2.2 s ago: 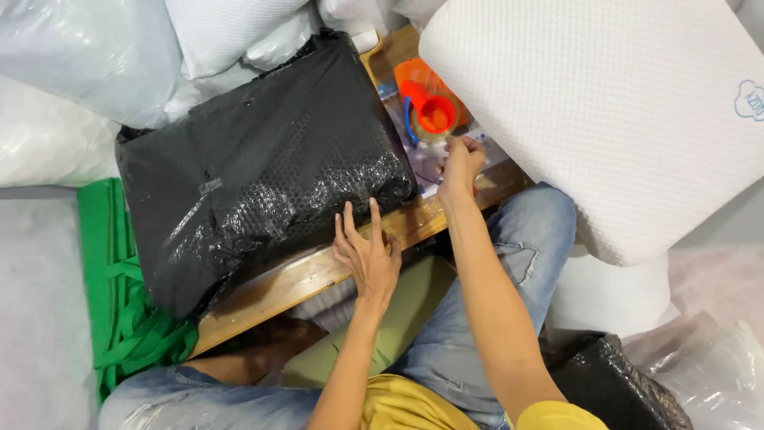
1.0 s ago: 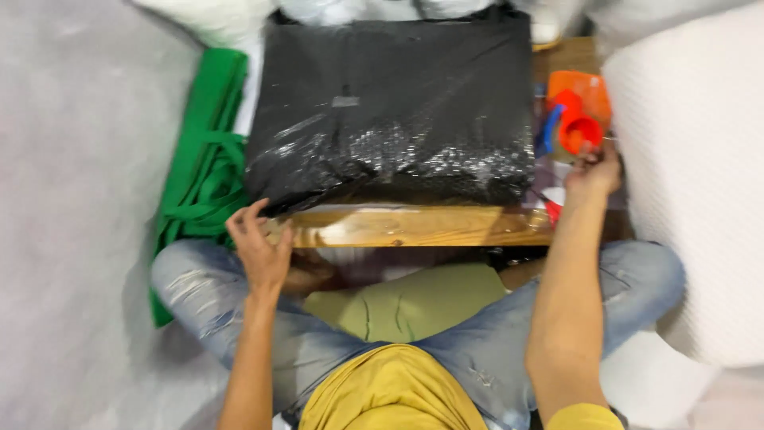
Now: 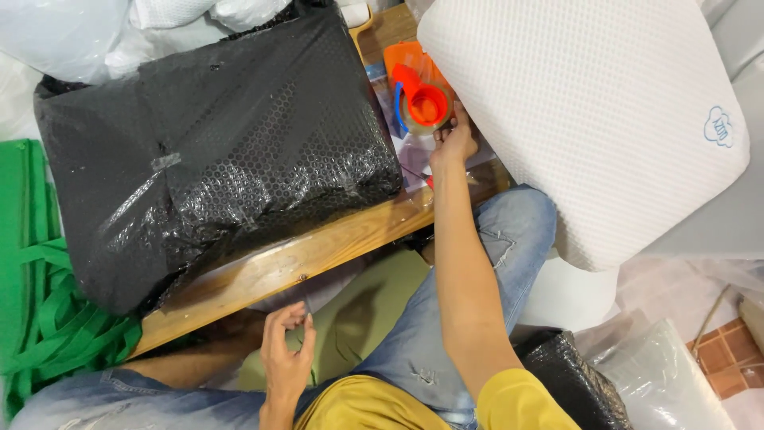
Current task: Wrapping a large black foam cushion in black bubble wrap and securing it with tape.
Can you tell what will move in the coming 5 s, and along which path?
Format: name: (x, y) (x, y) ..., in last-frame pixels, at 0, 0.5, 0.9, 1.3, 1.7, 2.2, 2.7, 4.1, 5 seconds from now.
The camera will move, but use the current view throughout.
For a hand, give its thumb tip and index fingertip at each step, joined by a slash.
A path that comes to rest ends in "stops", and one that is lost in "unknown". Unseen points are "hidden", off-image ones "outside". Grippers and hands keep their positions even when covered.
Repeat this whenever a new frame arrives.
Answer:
cushion wrapped in black bubble wrap: (215, 161) (215, 161) (215, 161) (215, 161) (215, 161) (215, 161) (215, 161) (195, 178) (191, 196)
piece of clear tape: hidden hidden hidden hidden hidden (423, 114) (375, 151) (173, 269) (202, 284)
left hand: (310, 324)/(300, 307) (311, 324)/(301, 307) (308, 325)/(297, 307) (305, 325)/(292, 307) (303, 323)/(291, 305) (298, 320)/(283, 303) (204, 294)/(158, 284) (162, 284)/(158, 282) (152, 287)/(147, 286)
right hand: (462, 103)/(459, 113) (458, 107)/(460, 105) (458, 104)/(456, 103) (456, 107)/(453, 102) (455, 96)/(454, 96) (437, 108)/(432, 100) (370, 154)/(377, 139) (181, 274)/(176, 265) (211, 289)/(194, 276)

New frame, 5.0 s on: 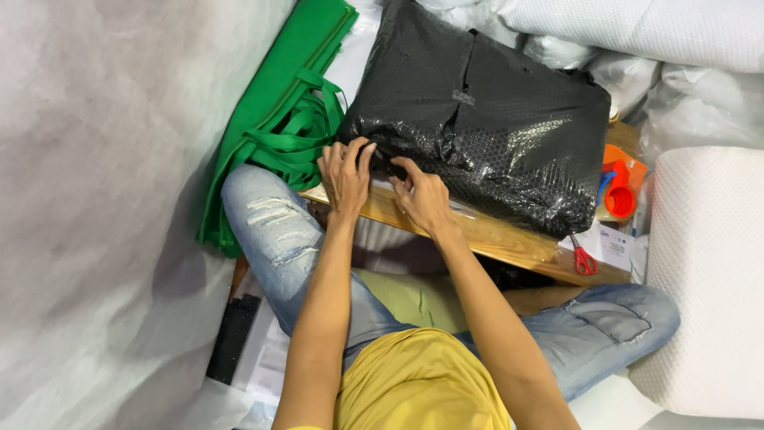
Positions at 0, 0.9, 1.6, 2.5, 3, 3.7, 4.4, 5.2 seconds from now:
cushion wrapped in black bubble wrap: (480, 119) (489, 114) (490, 112) (484, 113) (481, 116) (491, 98) (493, 104) (486, 106)
piece of clear tape: (393, 174) (396, 181) (406, 181) (410, 149) (398, 142) (395, 125) (397, 134) (405, 121)
left hand: (374, 146)/(368, 142) (381, 137)/(383, 126) (388, 151)/(377, 141) (376, 164)/(368, 148) (374, 146)/(367, 144) (376, 134)/(360, 137) (381, 131)/(394, 112) (385, 135)/(394, 118)
right hand: (395, 183)/(393, 165) (393, 183)/(394, 148) (403, 164)/(406, 150) (409, 145)/(408, 142) (401, 146)/(400, 143) (397, 129)/(398, 130) (398, 140)/(406, 116) (413, 117)/(413, 113)

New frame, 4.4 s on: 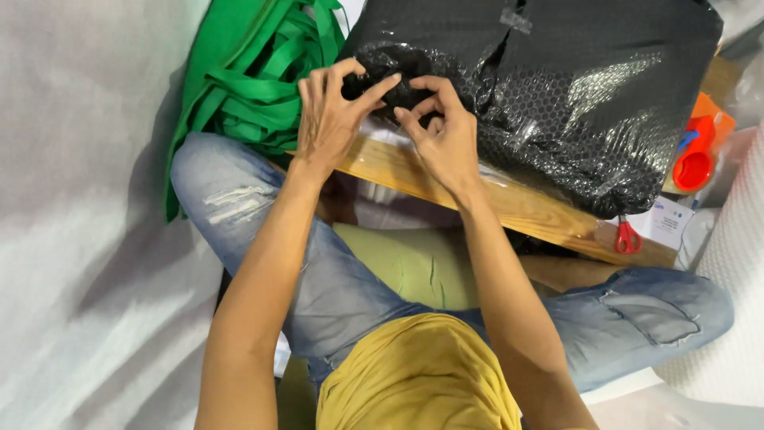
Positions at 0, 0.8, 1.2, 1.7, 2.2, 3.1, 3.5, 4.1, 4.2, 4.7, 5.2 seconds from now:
piece of clear tape: (400, 109) (412, 90) (407, 90) (396, 117) (398, 106) (410, 102) (393, 90) (396, 87) (393, 91) (396, 88) (399, 84)
left hand: (380, 99)/(398, 76) (385, 105)/(398, 83) (386, 96)/(389, 87) (378, 90)/(396, 67) (374, 89)/(394, 65) stops
right hand: (401, 116)/(414, 83) (422, 85)/(423, 80) (416, 88)/(419, 83) (404, 121)/(404, 112) (406, 111)/(411, 104) (420, 117)/(421, 99) (400, 101)/(406, 86) (402, 94)/(403, 82) (400, 100)/(402, 81) (401, 99)/(406, 79) (401, 93)/(416, 72)

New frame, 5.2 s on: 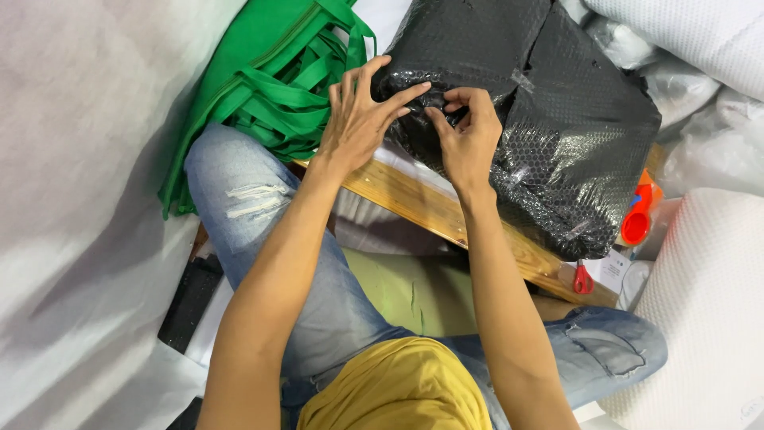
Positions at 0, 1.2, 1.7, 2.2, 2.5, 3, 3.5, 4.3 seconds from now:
piece of clear tape: (430, 105) (452, 115) hidden hidden hidden hidden hidden hidden
left hand: (406, 105)/(426, 84) (407, 110)/(429, 88) (428, 126)/(448, 96) (441, 147)/(454, 106) (441, 146)/(448, 103) (404, 56)/(391, 11) (411, 20)/(391, 15) (483, 39)/(429, 41)
right hand: (429, 113)/(448, 98) (456, 116)/(466, 114) (501, 280)/(503, 278) (500, 294)/(500, 290) (505, 297)/(504, 293) (513, 298)/(516, 296) (620, 228)/(616, 231) (637, 198)/(632, 207)

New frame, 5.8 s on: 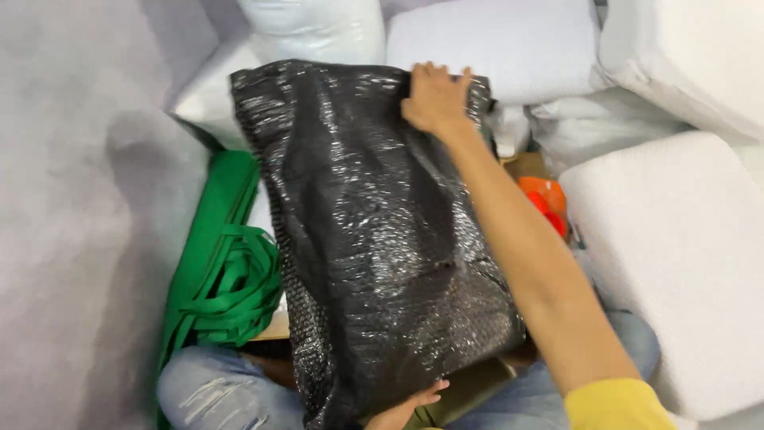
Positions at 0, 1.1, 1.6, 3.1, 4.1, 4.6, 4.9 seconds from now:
cushion wrapped in black bubble wrap: (376, 233) (398, 253) (410, 243) (412, 245) (401, 234) (390, 242) (390, 247)
left hand: (420, 413)/(442, 399) (338, 142)/(324, 131) (346, 136)/(331, 142) (306, 290)/(269, 266) (295, 312)/(257, 299) (277, 302)/(265, 297) (271, 300)/(261, 293)
right hand: (414, 102)/(422, 74) (473, 362)/(454, 362) (449, 360)/(446, 345) (515, 280)/(532, 261) (392, 301)/(391, 281) (326, 304)/(311, 272) (333, 305)/(326, 295)

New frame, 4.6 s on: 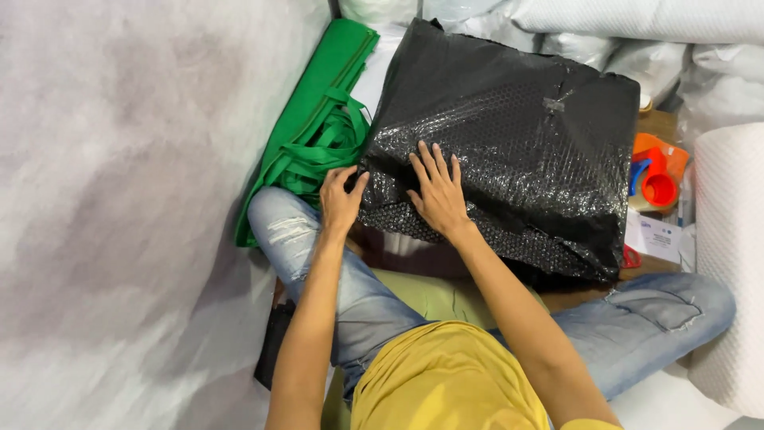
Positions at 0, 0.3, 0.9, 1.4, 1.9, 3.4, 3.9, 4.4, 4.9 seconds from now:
left hand: (368, 175)/(357, 168) (365, 169)/(356, 163) (359, 167)/(358, 168) (365, 165)/(362, 163) (365, 157)/(365, 151) (367, 157)/(369, 161) (363, 161)/(368, 156) (370, 169)/(370, 157) (378, 169)/(372, 156)
right hand: (412, 192)/(411, 156) (418, 195)/(418, 181) (424, 200)/(420, 201) (433, 193)/(429, 199) (400, 203)/(399, 205) (395, 214)/(400, 206) (425, 157)/(426, 133) (421, 159)/(422, 133) (420, 161)/(423, 134)

